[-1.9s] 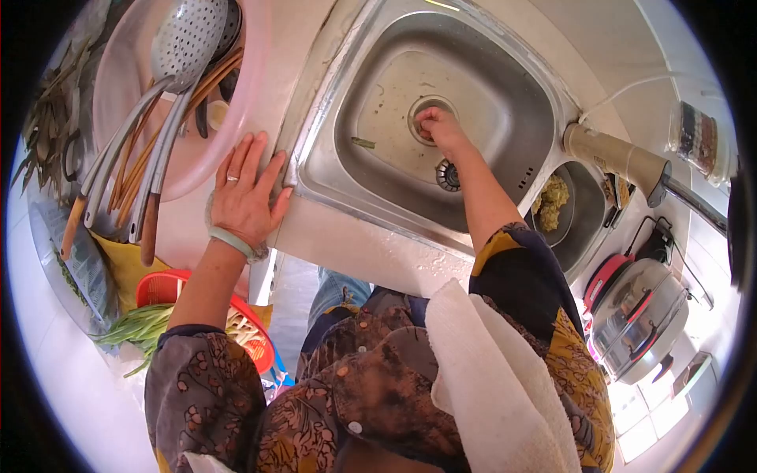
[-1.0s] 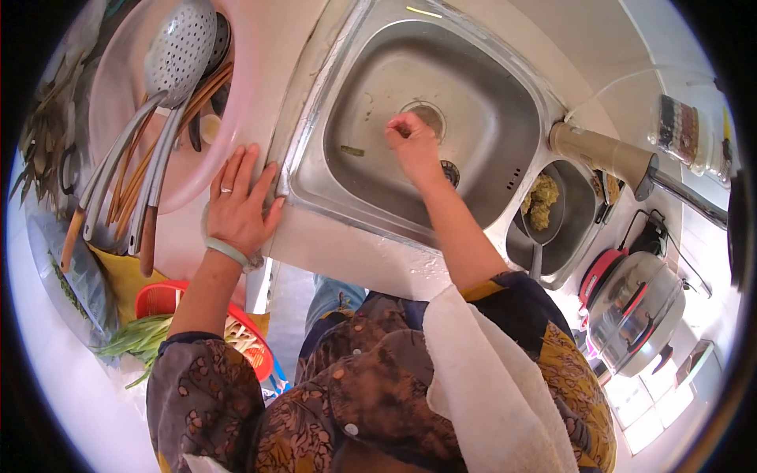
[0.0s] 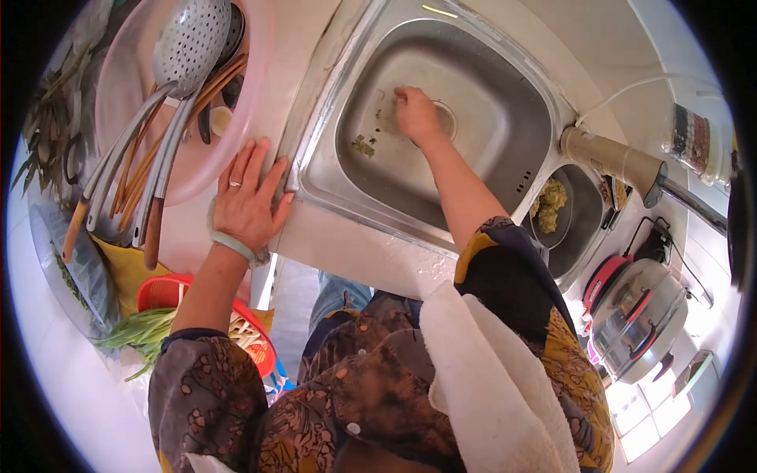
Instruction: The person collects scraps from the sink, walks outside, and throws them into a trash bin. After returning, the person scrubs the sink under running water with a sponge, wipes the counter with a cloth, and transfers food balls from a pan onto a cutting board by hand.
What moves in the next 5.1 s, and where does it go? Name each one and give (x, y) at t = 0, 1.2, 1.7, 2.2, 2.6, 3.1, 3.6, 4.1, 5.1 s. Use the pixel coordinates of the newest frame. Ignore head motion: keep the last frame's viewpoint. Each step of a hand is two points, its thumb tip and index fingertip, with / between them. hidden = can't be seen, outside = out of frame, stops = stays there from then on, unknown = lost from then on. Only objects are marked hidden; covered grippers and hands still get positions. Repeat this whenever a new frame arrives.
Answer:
right hand: (400, 100)/(396, 91) (427, 134)/(428, 122) (425, 130)/(426, 122) (416, 128)/(416, 123) (414, 126)/(412, 120) (371, 161)/(361, 144) (376, 154)/(363, 132) (365, 152)/(358, 132) (367, 146)/(359, 135)

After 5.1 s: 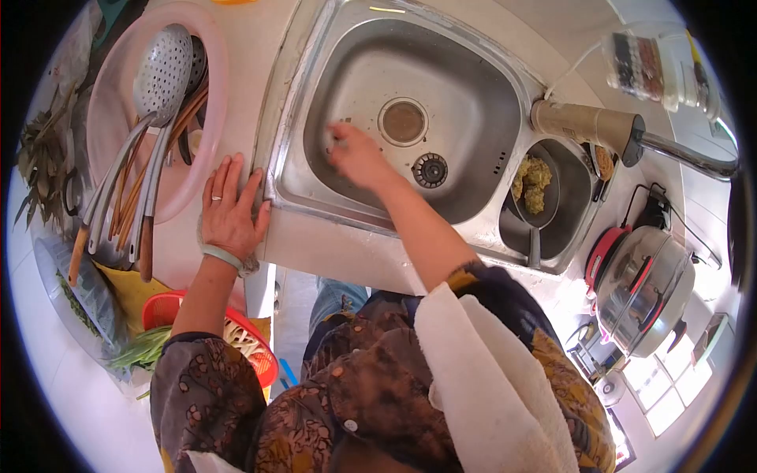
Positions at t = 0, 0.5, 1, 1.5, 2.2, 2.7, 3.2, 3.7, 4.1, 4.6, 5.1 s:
right hand: (337, 149)/(329, 140) (396, 113)/(376, 108) (397, 113)/(385, 108) (347, 143)/(346, 136) (351, 145)/(349, 126) (403, 121)/(398, 115) (427, 90)/(418, 79) (427, 170)/(432, 167) (428, 193)/(420, 179) (426, 199)/(424, 195) (423, 203)/(421, 197)

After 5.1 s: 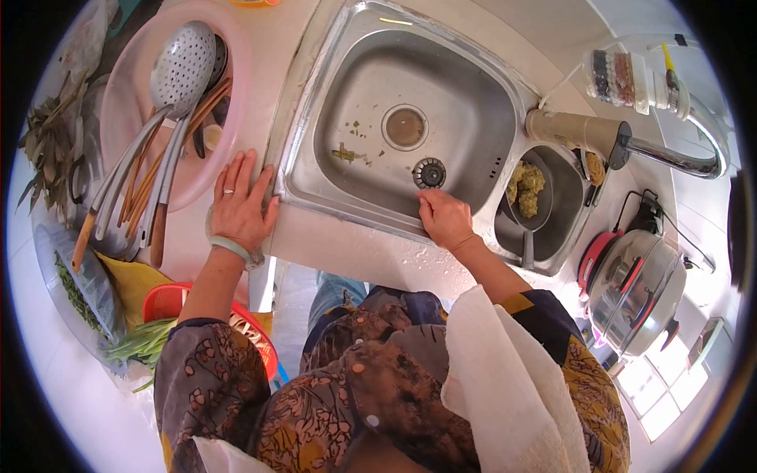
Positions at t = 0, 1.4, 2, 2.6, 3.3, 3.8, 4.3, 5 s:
right hand: (424, 203)/(422, 197) (422, 202)/(421, 198) (438, 184)/(440, 185) (437, 199)/(438, 196) stops

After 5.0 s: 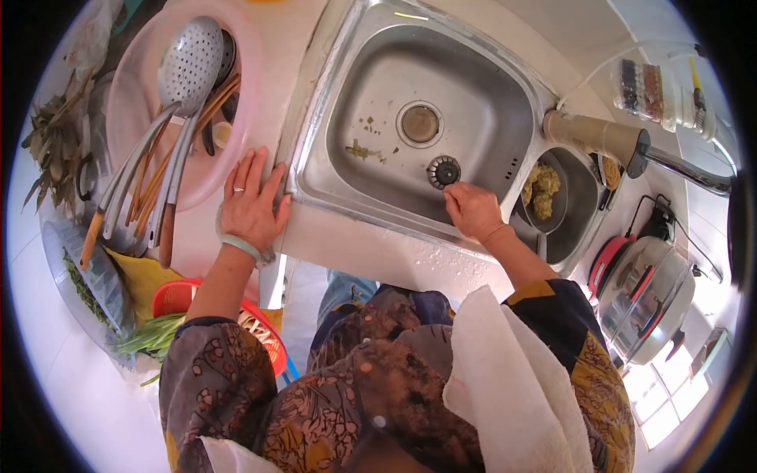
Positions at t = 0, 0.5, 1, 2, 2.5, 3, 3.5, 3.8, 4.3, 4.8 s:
right hand: (450, 198)/(450, 195) (450, 198)/(452, 194) (447, 198)/(449, 195) (426, 130)/(415, 121) (418, 143)/(412, 133) (408, 133)/(402, 129) (401, 144)/(399, 135) (383, 166)/(375, 154) (440, 155)/(438, 145) (401, 167)/(394, 156)

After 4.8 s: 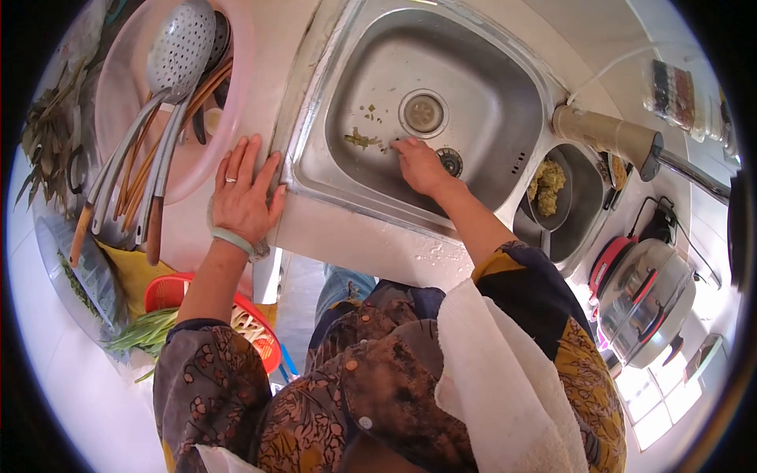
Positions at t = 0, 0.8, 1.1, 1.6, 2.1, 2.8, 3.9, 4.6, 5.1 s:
round metal sink strainer: (447, 162) (447, 162) (447, 162) (447, 162) (442, 165) (433, 151) (443, 166) stops
right hand: (403, 158)/(396, 146) (396, 155)/(394, 141) (371, 153)/(365, 143) (433, 162)/(443, 159) (444, 169)/(454, 165) (438, 154)/(448, 159) (447, 177)/(452, 175) (437, 192)/(438, 176) (429, 201)/(423, 186)

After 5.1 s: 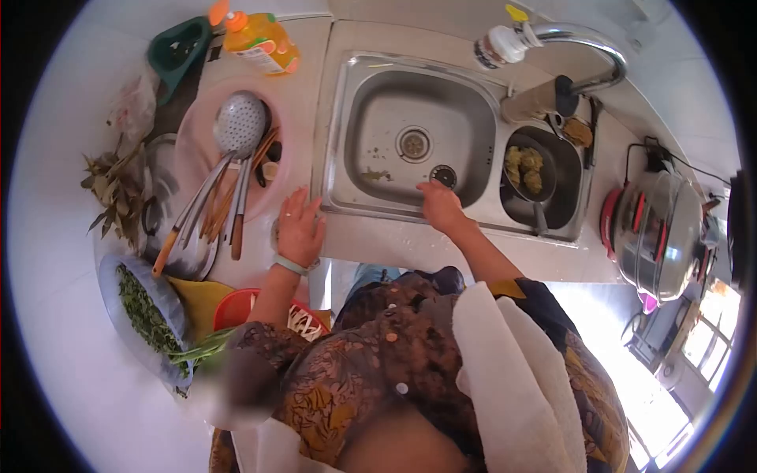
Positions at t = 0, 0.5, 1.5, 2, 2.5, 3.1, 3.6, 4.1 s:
round metal sink strainer: (442, 177) (442, 177) (442, 177) (442, 177) (442, 177) (437, 163) (446, 130) (446, 130)
brown scrubbing sponge: (577, 132) (577, 132) (527, 187) (437, 132) (389, 168) (430, 183) (447, 169) (391, 156)
left hand: (320, 223)/(316, 201) (346, 239)/(345, 219) (376, 246)/(374, 228) (392, 255)/(395, 237) (374, 254)/(376, 237) stops
right hand: (426, 199)/(420, 191) (448, 183)/(443, 178) (531, 183)/(527, 168) (443, 141)/(441, 132) (393, 173)/(395, 162) (437, 180)/(434, 169) (452, 176)/(455, 163) (394, 154)/(404, 145)

